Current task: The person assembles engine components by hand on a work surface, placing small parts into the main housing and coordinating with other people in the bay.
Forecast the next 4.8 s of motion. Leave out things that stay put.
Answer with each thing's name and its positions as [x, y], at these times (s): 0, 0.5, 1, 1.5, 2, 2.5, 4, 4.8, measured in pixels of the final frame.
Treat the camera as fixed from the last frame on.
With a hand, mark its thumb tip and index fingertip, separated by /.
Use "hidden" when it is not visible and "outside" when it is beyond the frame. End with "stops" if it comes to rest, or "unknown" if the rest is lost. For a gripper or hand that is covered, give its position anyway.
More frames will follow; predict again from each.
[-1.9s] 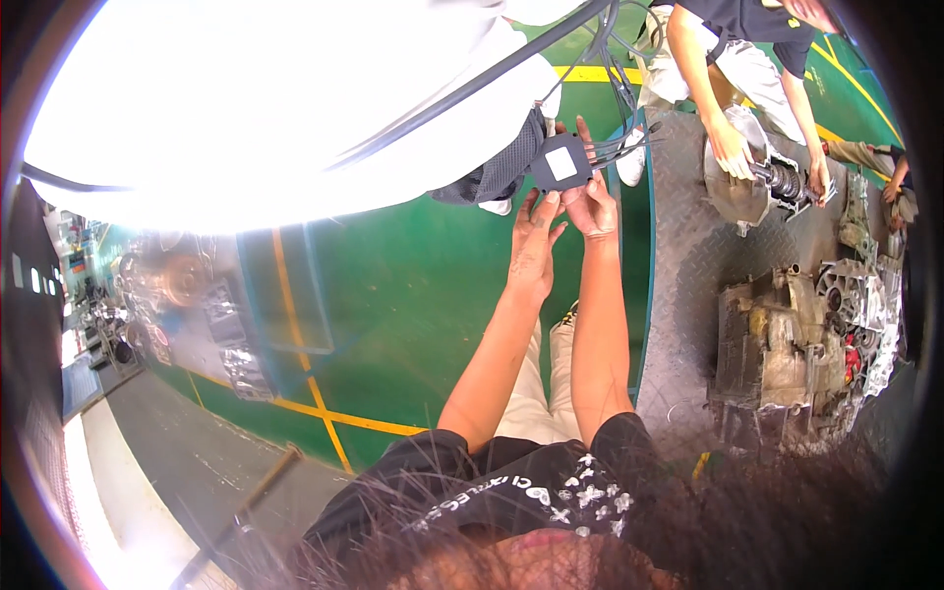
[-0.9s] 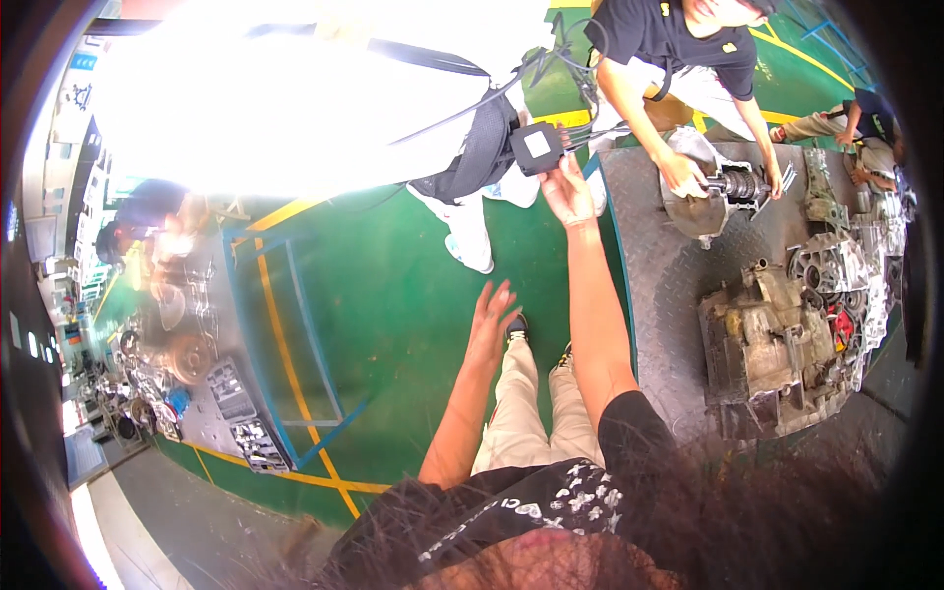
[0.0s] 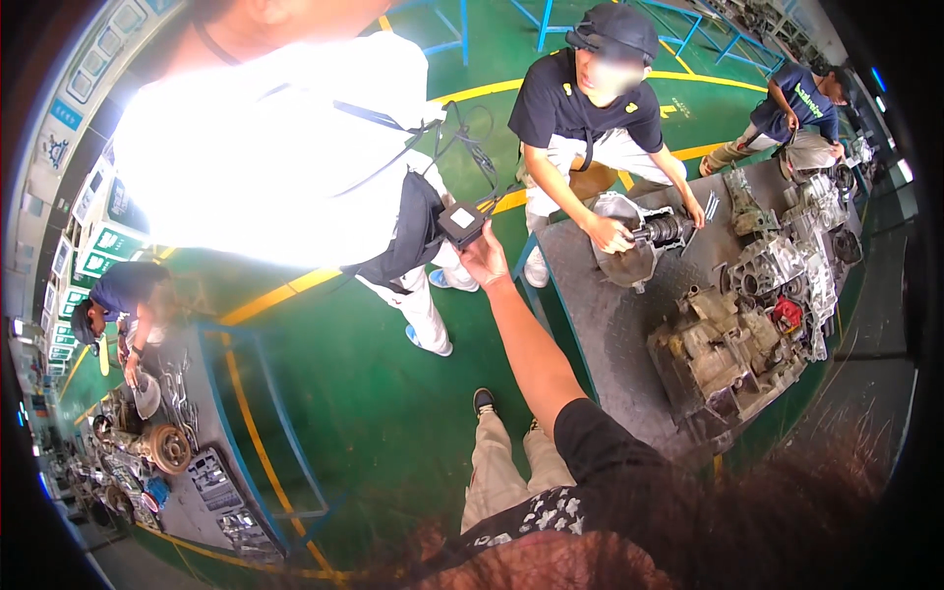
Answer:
black box with white label and cables: [462, 221] [433, 206] [337, 161] [231, 163] [152, 186] [131, 200] hidden hidden
left hand: [436, 498]/[427, 496] [438, 504]/[431, 503] [392, 402]/[392, 399] [209, 188]/[197, 180] [147, 195]/[139, 194] [122, 205]/[117, 206] [90, 256]/[83, 258] [80, 282]/[78, 283]
right hand: [489, 218]/[467, 208] [446, 206]/[446, 192] [342, 152]/[348, 145] [226, 161]/[229, 155] [152, 183]/[156, 178] [131, 205]/[135, 203] [93, 251]/[96, 245] [86, 266]/[91, 264]

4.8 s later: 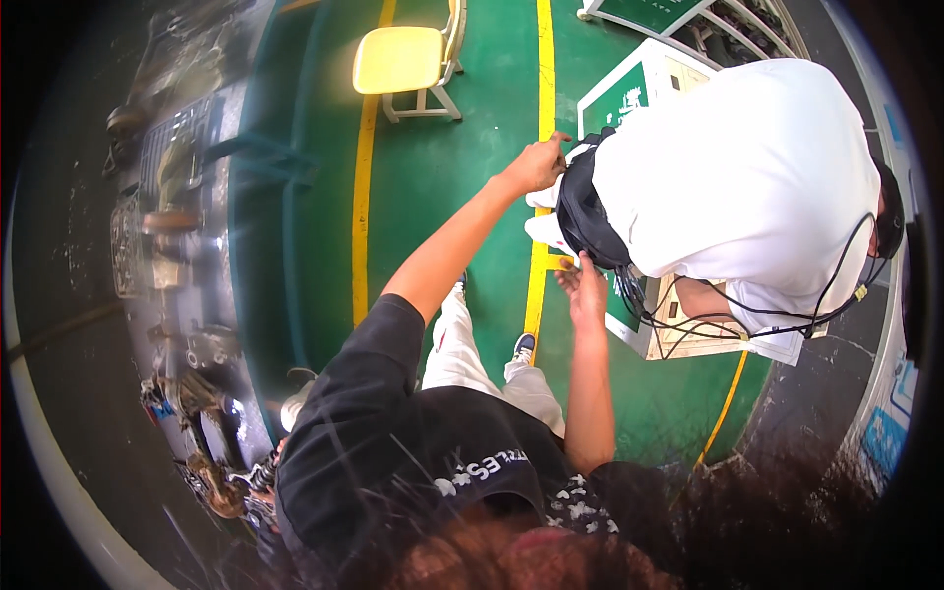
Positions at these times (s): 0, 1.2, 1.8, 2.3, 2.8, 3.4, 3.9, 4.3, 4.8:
left hand: [561, 168]/[569, 141] [551, 200]/[512, 187] [500, 518]/[502, 511] [465, 572]/[463, 564] [474, 574]/[471, 565] [285, 585]/[284, 582] [277, 578]/[283, 578] [276, 572]/[281, 574] [266, 572]/[269, 572]
right hand: [584, 253]/[585, 254] [608, 274]/[605, 275] [560, 409]/[562, 402] [463, 478]/[468, 469] [330, 564]/[327, 559] [277, 520]/[281, 518] [214, 523]/[215, 519] [207, 531]/[206, 529] [221, 542]/[220, 538]

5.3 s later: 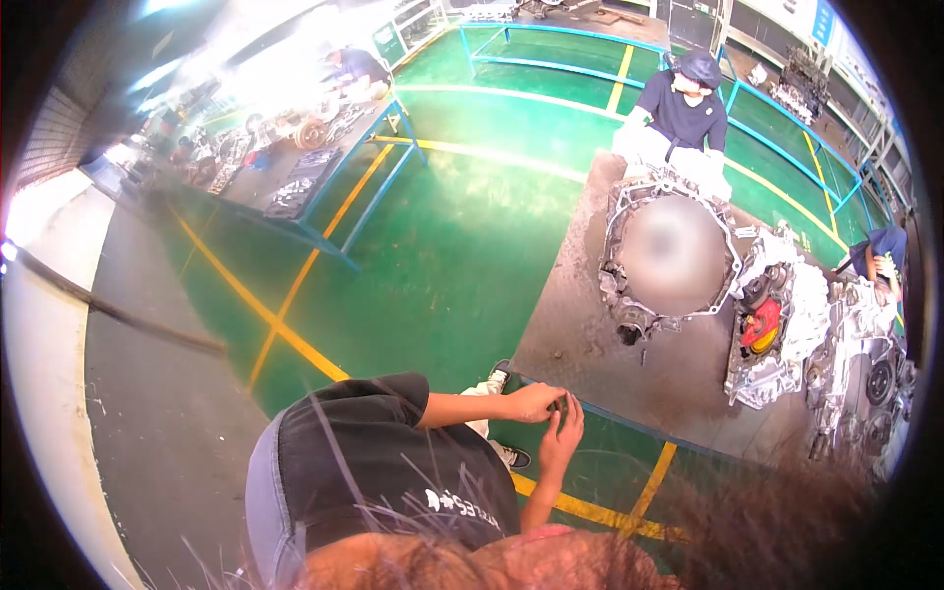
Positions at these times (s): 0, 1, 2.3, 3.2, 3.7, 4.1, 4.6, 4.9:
thin curved metal wire: [559, 404] [643, 333] hidden [626, 369] [613, 363] [632, 361] [623, 359] [625, 356]
left hand: [556, 416]/[568, 397] [573, 240]/[570, 220] [649, 319]/[651, 315] [623, 313]/[624, 297] [534, 323]/[532, 314] [503, 324]/[503, 319] unknown
right hand: [558, 412]/[572, 396] [646, 336]/[639, 329] [679, 323]/[673, 314] [628, 379]/[619, 377] [619, 365]/[612, 362] [625, 362]/[625, 365] [620, 358]/[618, 364] [622, 355]/[623, 359]

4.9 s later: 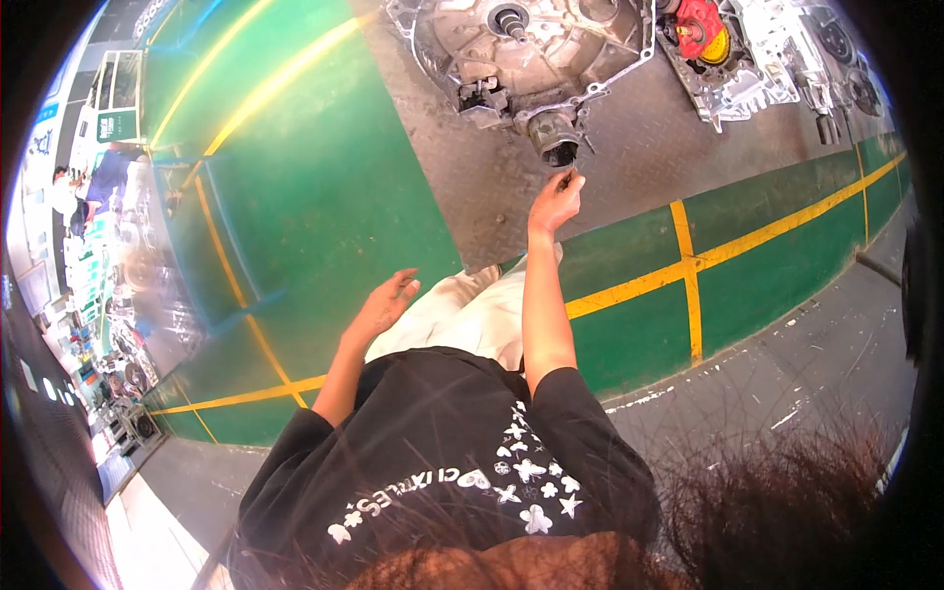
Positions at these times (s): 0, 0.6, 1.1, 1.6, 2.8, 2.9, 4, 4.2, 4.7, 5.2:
thin curved metal wire: [571, 171] [569, 180] [566, 184] [556, 186] [570, 182] [568, 183] [572, 178] [577, 176] [582, 176] [611, 185]
left hand: [416, 286]/[413, 273] [427, 217]/[422, 198] [394, 1]/outside outside outside outside outside outside outside [541, 3]/outside
right hand: [567, 172]/[571, 175] [571, 170]/[567, 178] [567, 174]/[560, 180] [556, 178]/[552, 184] [569, 170]/[569, 177] [569, 170]/[571, 178] [568, 176]/[568, 183] [571, 173]/[572, 180] [578, 175]/[580, 183] [617, 190]/[612, 195]

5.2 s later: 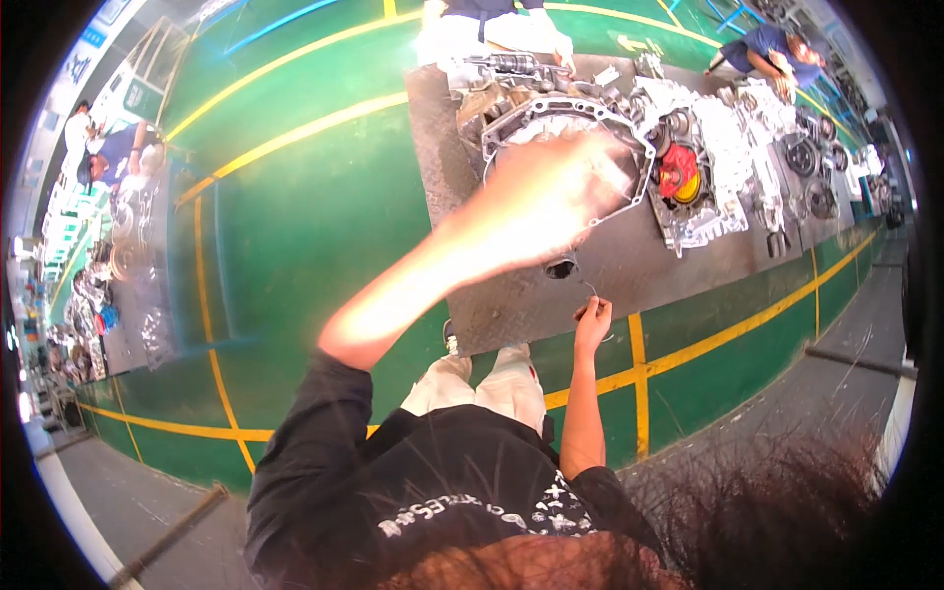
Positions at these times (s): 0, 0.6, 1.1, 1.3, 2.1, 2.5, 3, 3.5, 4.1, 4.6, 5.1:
thin curved metal wire: [592, 291] [632, 289] [660, 287] [650, 270] [562, 175] [591, 173] [572, 193] [583, 206] [594, 220] [627, 208] [627, 209]
left hand: [616, 194]/[608, 163] [728, 380]/[741, 358] [656, 303]/[656, 288] [600, 305]/[595, 288] [438, 440]/[440, 438] [385, 402]/[391, 399] [412, 440]/[422, 437] [465, 423]/[463, 416] [486, 411]/[488, 409] [486, 421]/[488, 416] [483, 420]/[483, 417]
right hand: [595, 295]/[591, 298] [647, 272]/[643, 276] [663, 288]/[658, 291] [654, 272]/[649, 274] [566, 180]/[567, 179] [591, 179]/[593, 184] [577, 198]/[582, 199] [568, 219]/[567, 208] [597, 226]/[595, 227] [629, 216]/[630, 215] [630, 217]/[633, 218]

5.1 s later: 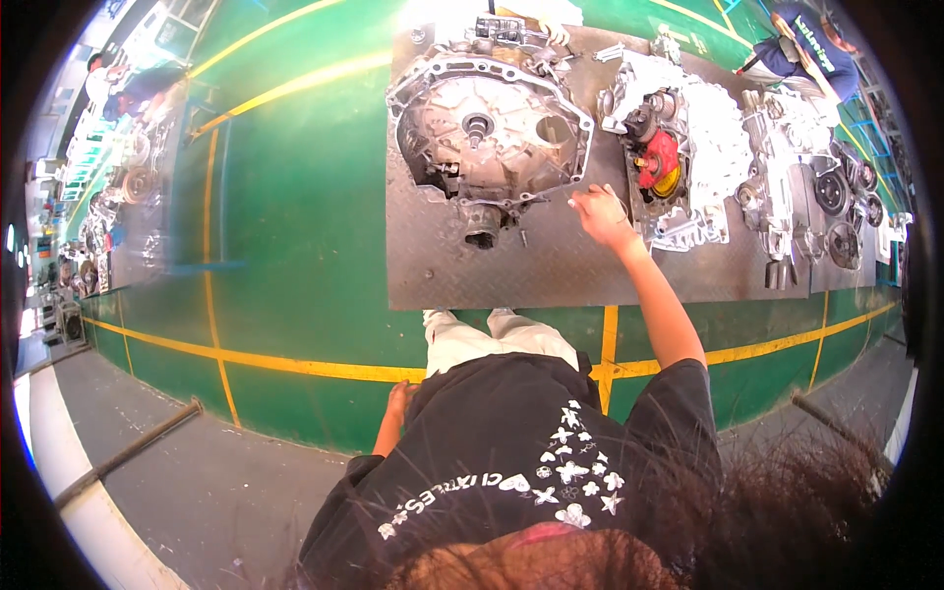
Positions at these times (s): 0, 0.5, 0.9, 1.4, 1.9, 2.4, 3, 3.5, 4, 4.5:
thin curved metal wire: [572, 195] [588, 182] [596, 189] [578, 184] [567, 192] [575, 222] [610, 229] [583, 189] [595, 199] [570, 179]
left hand: [404, 379]/[409, 378] [402, 372]/[408, 371] [408, 372]/[414, 370] [401, 368]/[406, 368] [409, 379]/[414, 377] [405, 383]/[407, 377] [393, 383]/[398, 379] [389, 381]/[394, 378] [399, 396]/[402, 386] [379, 374]/[383, 373]
right hand: [574, 204]/[580, 206] [585, 186]/[586, 201] [604, 197]/[595, 204] [575, 186]/[566, 195] [566, 197]/[558, 206] [577, 228]/[575, 237] [611, 233]/[603, 235] [585, 191]/[575, 196] [595, 204]/[584, 204] [569, 186]/[564, 193]

